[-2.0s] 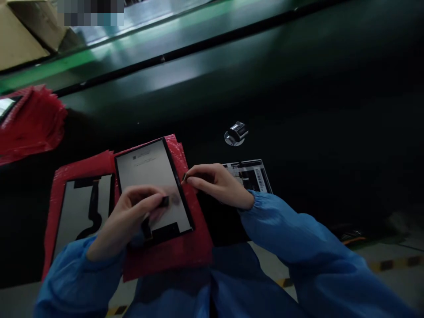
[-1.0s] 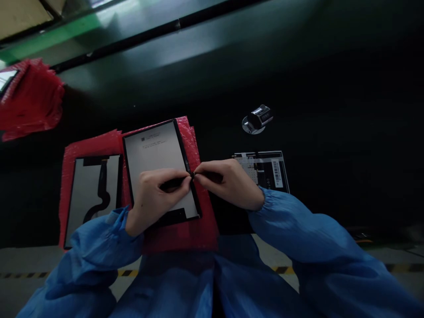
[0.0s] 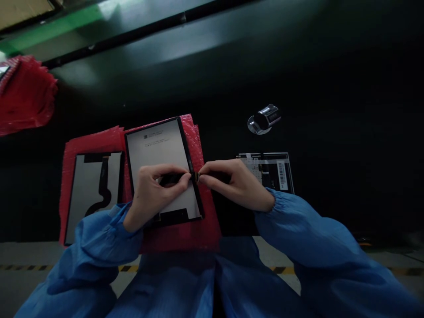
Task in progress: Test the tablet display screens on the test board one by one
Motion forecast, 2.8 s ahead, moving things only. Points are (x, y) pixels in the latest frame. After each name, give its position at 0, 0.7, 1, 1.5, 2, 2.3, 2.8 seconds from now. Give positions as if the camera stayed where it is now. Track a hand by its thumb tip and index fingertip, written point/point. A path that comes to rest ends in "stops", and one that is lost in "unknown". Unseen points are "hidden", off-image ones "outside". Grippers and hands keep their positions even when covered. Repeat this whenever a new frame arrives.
left hand: (188, 174)/(192, 177) (188, 175)/(191, 177) (191, 176)/(192, 179) (193, 176)/(195, 180) (197, 180)/(196, 185) (199, 183)/(201, 186) (118, 211)/(126, 205)
right hand: (199, 178)/(197, 183) (199, 178)/(196, 182) (199, 178)/(196, 183) (199, 179)/(197, 183) (200, 184)/(199, 188) (204, 184)/(204, 192) (204, 177)/(199, 167)

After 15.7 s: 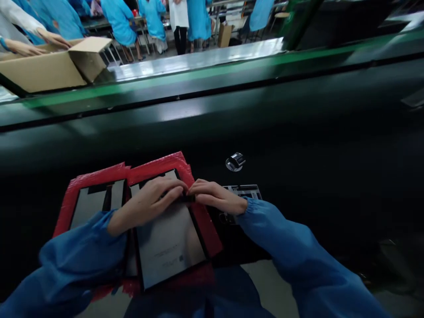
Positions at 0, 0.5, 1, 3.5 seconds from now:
left hand: (182, 186)/(187, 189) (183, 207)/(186, 209) (187, 216)/(181, 216) (115, 236)/(112, 215)
right hand: (192, 197)/(189, 205) (192, 208)/(193, 212) (188, 212)/(191, 218) (209, 218)/(206, 193)

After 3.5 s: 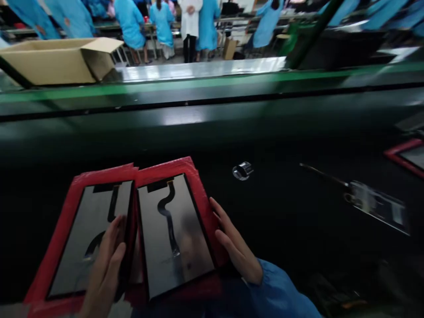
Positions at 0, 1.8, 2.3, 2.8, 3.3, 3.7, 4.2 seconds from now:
tablet display screen with ribbon cable: (175, 234) (161, 240) (189, 212) (206, 206) (204, 217) (202, 221) (195, 215)
red bubble wrap sleeve: (205, 216) (198, 226) (204, 183) (197, 237) (182, 266) (194, 285) (198, 283)
stack of screens in red bubble wrap: (176, 247) (161, 248) (189, 216) (196, 220) (196, 236) (197, 240) (191, 225)
right hand: (218, 227)/(215, 201) (202, 298)/(199, 263) (238, 222)/(234, 216) (260, 255)/(248, 243) (260, 249)/(261, 223) (230, 235)/(235, 205) (215, 235)/(221, 207)

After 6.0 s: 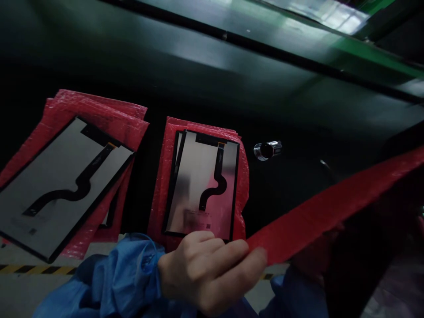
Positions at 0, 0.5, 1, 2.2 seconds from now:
red bubble wrap sleeve: (335, 205) (314, 198) (307, 200) (238, 192)
left hand: (249, 266)/(263, 249) (253, 270)/(264, 250) (252, 266)/(271, 251) (203, 198)/(209, 188)

